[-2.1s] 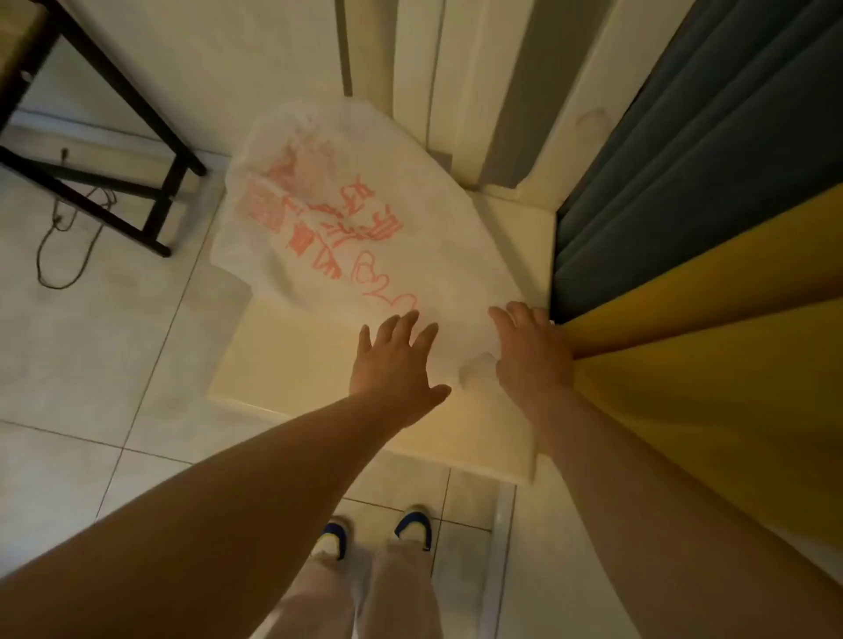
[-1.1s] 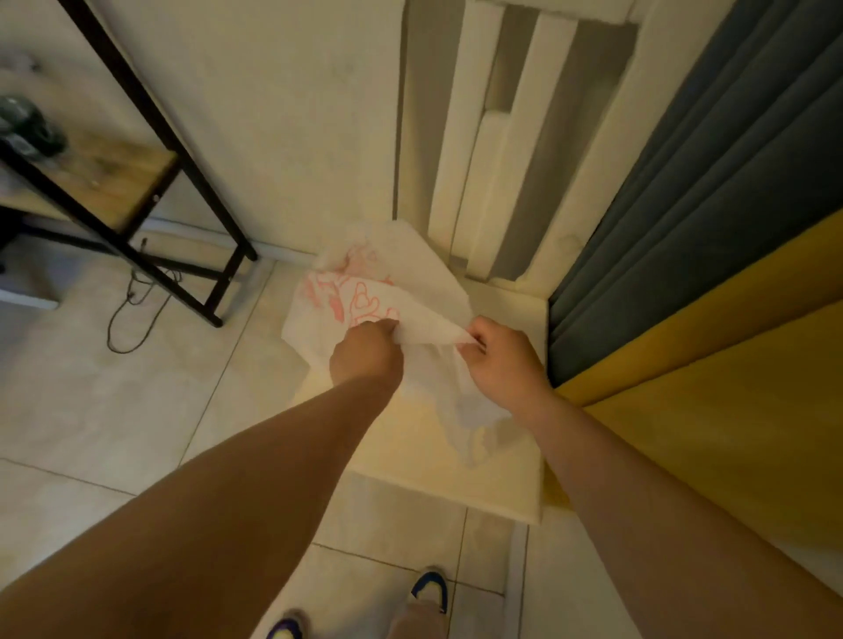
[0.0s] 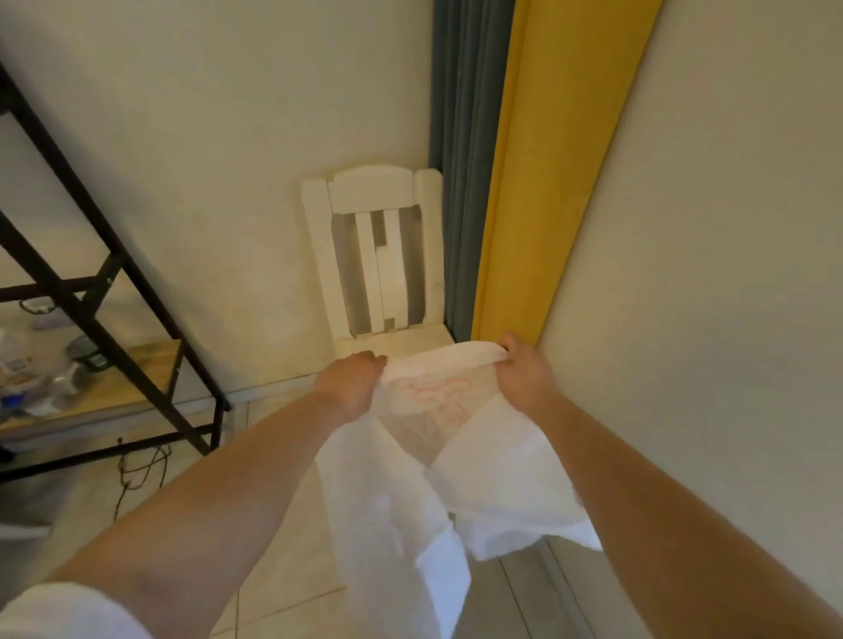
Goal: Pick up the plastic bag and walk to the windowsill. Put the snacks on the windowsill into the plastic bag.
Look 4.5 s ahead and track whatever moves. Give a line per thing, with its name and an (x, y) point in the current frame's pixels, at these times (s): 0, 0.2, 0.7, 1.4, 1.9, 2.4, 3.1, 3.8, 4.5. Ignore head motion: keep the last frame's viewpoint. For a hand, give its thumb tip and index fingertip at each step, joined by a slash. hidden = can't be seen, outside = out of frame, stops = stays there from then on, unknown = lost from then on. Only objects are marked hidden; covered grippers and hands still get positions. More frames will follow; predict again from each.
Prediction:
white plastic bag with red print: (441, 468) (463, 527) outside outside hidden outside outside outside outside
left hand: (365, 390)/(377, 372) (348, 491)/(340, 440) (547, 578)/(547, 584) outside unknown
right hand: (500, 360)/(493, 352) (518, 468)/(529, 447) outside unknown

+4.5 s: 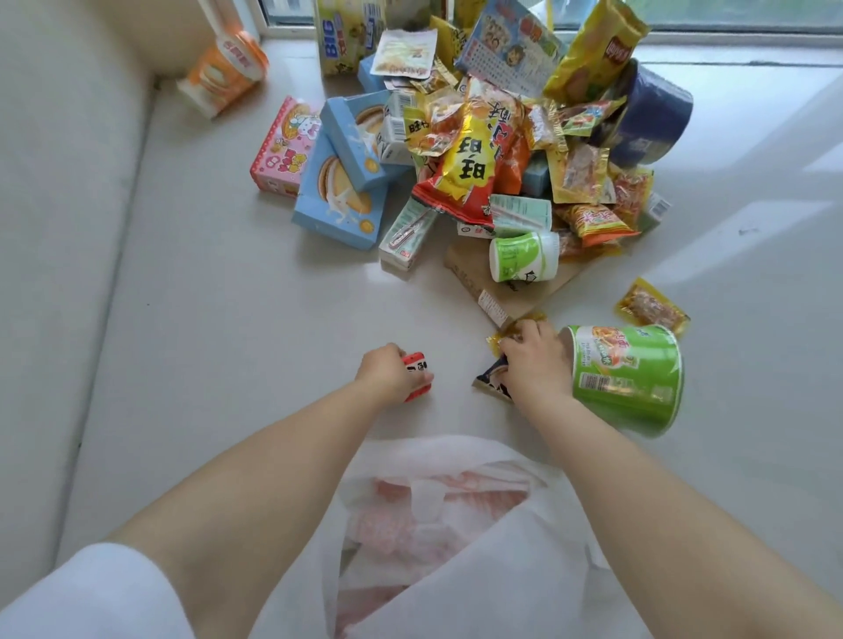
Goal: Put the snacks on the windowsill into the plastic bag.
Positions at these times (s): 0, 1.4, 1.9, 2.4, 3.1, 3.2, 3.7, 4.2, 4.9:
small red and white packet: (415, 374) (445, 102) (457, 131) (395, 184) (320, 448) (339, 505) (351, 518) (371, 522) (425, 540)
small navy packet: (494, 378) (543, 158) (526, 185) (550, 194) (479, 474) (465, 510) (488, 551) (483, 585) (502, 514)
small yellow-edged snack packet: (516, 332) hidden hidden hidden (485, 446) (447, 538) (485, 592) (447, 562) hidden
bunch of yellow and cartoon snack packets: hidden hidden hidden (428, 161) (337, 538) (357, 594) (355, 581) (349, 613) outside
red and yellow snack bag: (470, 154) (470, 154) (481, 183) (478, 194) stops
large green noodle cup: (622, 377) (638, 368) (632, 380) stops
left hand: (430, 368)/(410, 359) (461, 79)/(429, 93) (490, 127)/(444, 112) (431, 172)/(390, 171) (337, 438)/(338, 427) (366, 514)/(358, 493) (372, 543)/(357, 516) (388, 545)/(384, 472) (609, 323)/(599, 286)
right hand: (501, 367)/(507, 350) (530, 149)/(553, 139) (512, 176)/(529, 119) (545, 171)/(574, 153) (466, 483)/(469, 445) (461, 527)/(449, 482) (490, 552)/(477, 540) (446, 552)/(455, 484) (711, 313)/(693, 309)

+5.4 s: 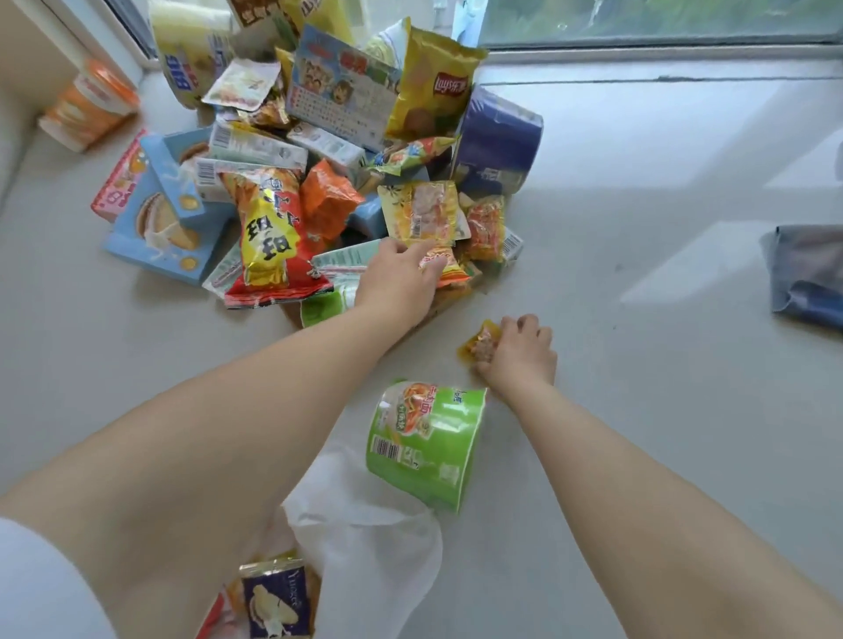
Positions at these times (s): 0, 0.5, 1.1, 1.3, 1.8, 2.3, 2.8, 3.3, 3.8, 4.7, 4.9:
small yellow-edged snack packet: (482, 344) (504, 251) (526, 207) (513, 198) (457, 201) (500, 213) (342, 402) (246, 614) outside hidden hidden
small orange and white snack packet: (445, 267) (447, 286) (436, 264) (389, 216) (397, 200) (380, 211) (201, 371) (242, 556) (250, 562) (250, 562) hidden
flat pale yellow snack packet: (419, 213) (419, 213) (419, 213) (440, 218) (429, 230) (434, 228) (245, 418) (134, 632) outside hidden hidden
left hand: (440, 247)/(430, 235) (457, 296)/(425, 239) (444, 268)/(420, 227) (407, 213)/(373, 181) (421, 197)/(373, 185) (410, 205)/(358, 188) (160, 447)/(96, 398) outside/(154, 572) (105, 550)/(121, 508) (116, 190)/(132, 165) (158, 132)/(171, 130)
right hand: (480, 355)/(507, 320) (497, 247)/(511, 256) (514, 210)/(537, 204) (491, 200)/(500, 198) (435, 202)/(458, 203) (476, 212)/(500, 202) (319, 410)/(321, 389) (245, 624)/(270, 569) (270, 540)/(286, 471) (252, 193)/(254, 199) (268, 143)/(273, 148)

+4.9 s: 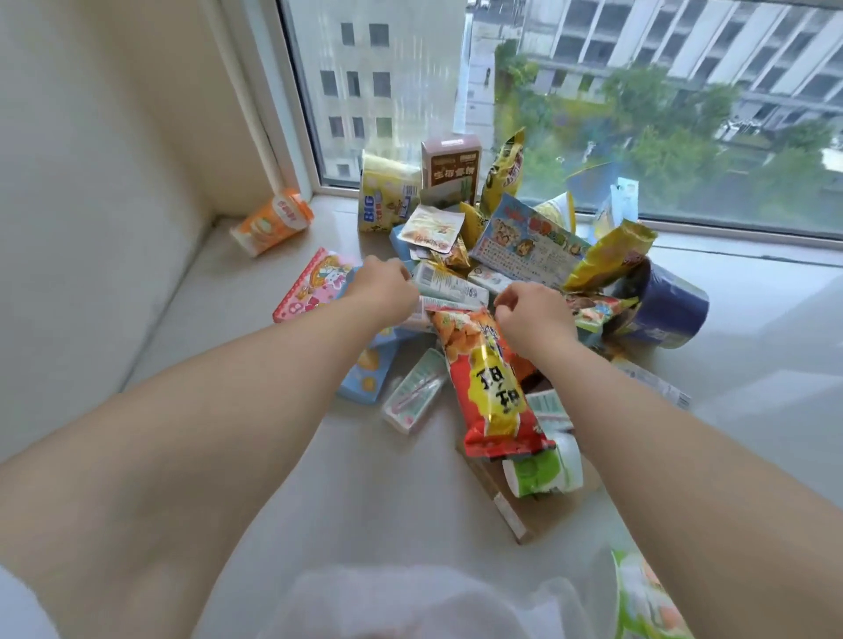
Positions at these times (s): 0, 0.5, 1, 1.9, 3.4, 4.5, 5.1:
bunch of white snack sachets: (432, 228) (431, 223) (419, 249) (451, 239) (548, 274) (558, 299) (573, 297)
small amber snack packet: (454, 256) (441, 275) (430, 292) (496, 264) (604, 305) (613, 309) (655, 316)
green cartoon snack packet: (595, 311) (595, 311) (595, 311) (595, 311) (579, 323) (605, 334) (622, 340)
dark blue noodle cup: (665, 306) (665, 306) (665, 306) (665, 306) (665, 306) (691, 309) (692, 311)
left hand: (408, 279)/(401, 272) (433, 216)/(388, 231) (418, 262)/(393, 271) (427, 222)/(430, 213) (518, 272)/(510, 282) (529, 301)/(523, 308) (536, 298)/(536, 302)
right hand: (506, 301)/(497, 301) (425, 261)/(449, 242) (428, 300)/(440, 289) (500, 268)/(519, 264) (595, 315)/(618, 311) (601, 327)/(609, 338) (635, 321)/(657, 342)

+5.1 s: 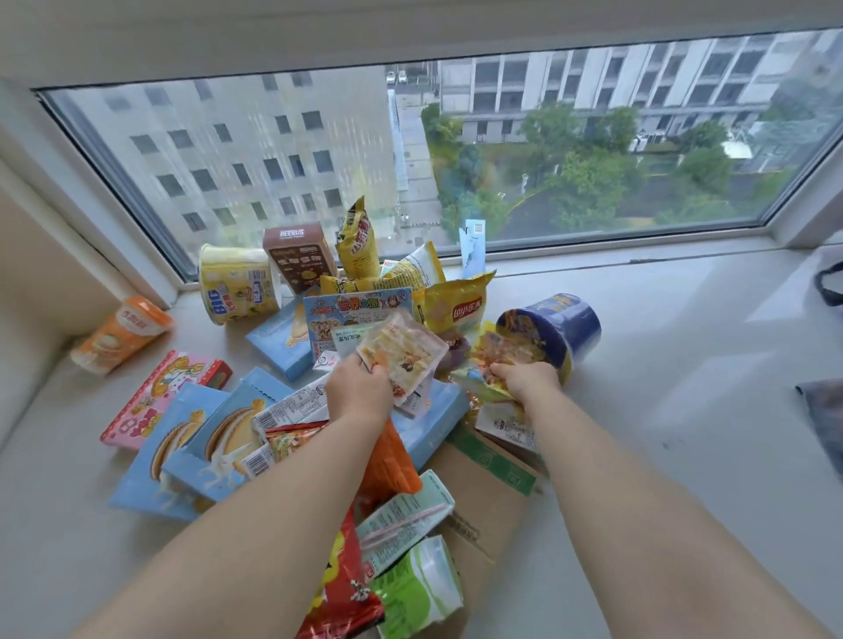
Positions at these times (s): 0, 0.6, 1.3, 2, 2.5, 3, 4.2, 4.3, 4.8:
bunch of white snack sachets: (402, 356) (383, 374) (382, 364) outside outside outside stops
small amber snack packet: (506, 352) (435, 393) (463, 375) outside outside outside hidden hidden hidden
green cartoon snack packet: (481, 383) (452, 436) (468, 423) outside outside outside stops
red and yellow snack bag: (336, 567) (336, 567) (336, 567) (336, 567) (336, 567) (336, 567) (209, 590) outside outside
orange snack bag: (389, 468) (389, 468) (389, 468) (389, 468) (389, 468) (389, 468) (330, 521) (297, 567) outside
left hand: (369, 364)/(376, 366) (350, 381)/(354, 391) (351, 375)/(355, 386) outside outside outside (213, 589)/(136, 515) outside/(53, 567) outside
right hand: (487, 361)/(524, 375) (436, 412)/(463, 362) (475, 388)/(477, 393) outside outside outside (301, 549)/(355, 518) (262, 608)/(313, 572) outside

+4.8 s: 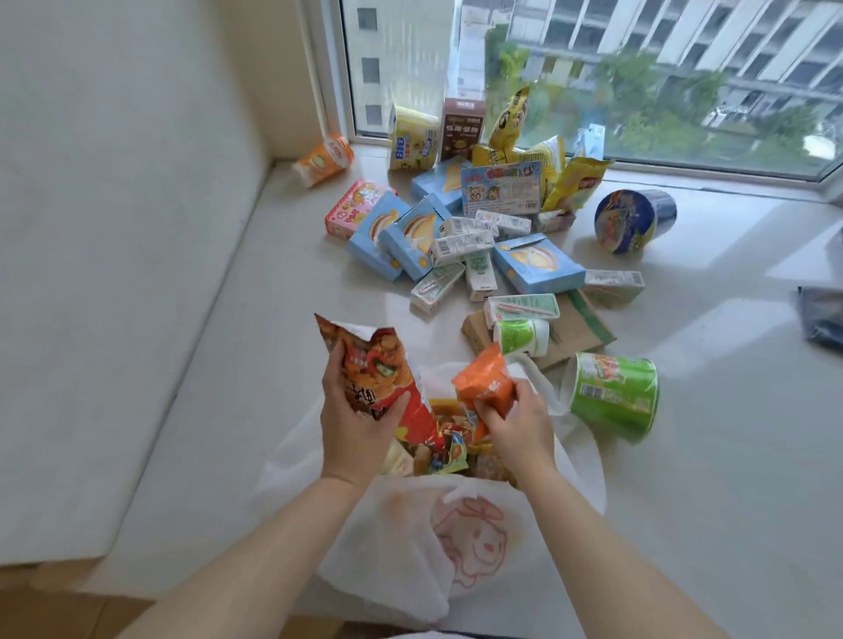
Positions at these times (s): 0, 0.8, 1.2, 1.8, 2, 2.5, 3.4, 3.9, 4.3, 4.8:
white plastic bag with red print: (435, 494) (433, 503) (425, 518) (420, 501) (417, 491) (377, 453) (372, 431) stops
red and yellow snack bag: (382, 385) (385, 393) (396, 575) (347, 571) (347, 571) (347, 571) (347, 571) hidden hidden hidden
orange snack bag: (485, 382) (504, 581) (513, 489) (486, 522) (486, 522) (486, 522) (486, 522) hidden hidden hidden
yellow Lay's chip bag: (576, 184) (576, 184) (576, 184) (576, 184) (576, 184) (576, 184) (576, 184) (576, 184) (571, 199) (569, 211)
yellow and white chip bag: (537, 155) (537, 155) (537, 155) (537, 155) (537, 155) (537, 155) (537, 155) (537, 155) (537, 155) (537, 174)
left hand: (412, 394)/(349, 342) (400, 414)/(394, 360) (377, 581)/(439, 522) (295, 497)/(242, 473) (258, 501)/(252, 517) (223, 440)/(157, 400) (342, 291)/(325, 266) (481, 179)/(477, 165) (538, 151)/(532, 138) (526, 192)/(500, 179)
right hand: (475, 398)/(495, 390) (530, 543)/(510, 533) (527, 512)/(538, 472) (527, 465)/(564, 423) (532, 462)/(536, 466) (512, 418)/(535, 415) (430, 311)/(453, 310) (548, 201)/(556, 193) (568, 208)/(559, 182) (585, 216)/(582, 206)

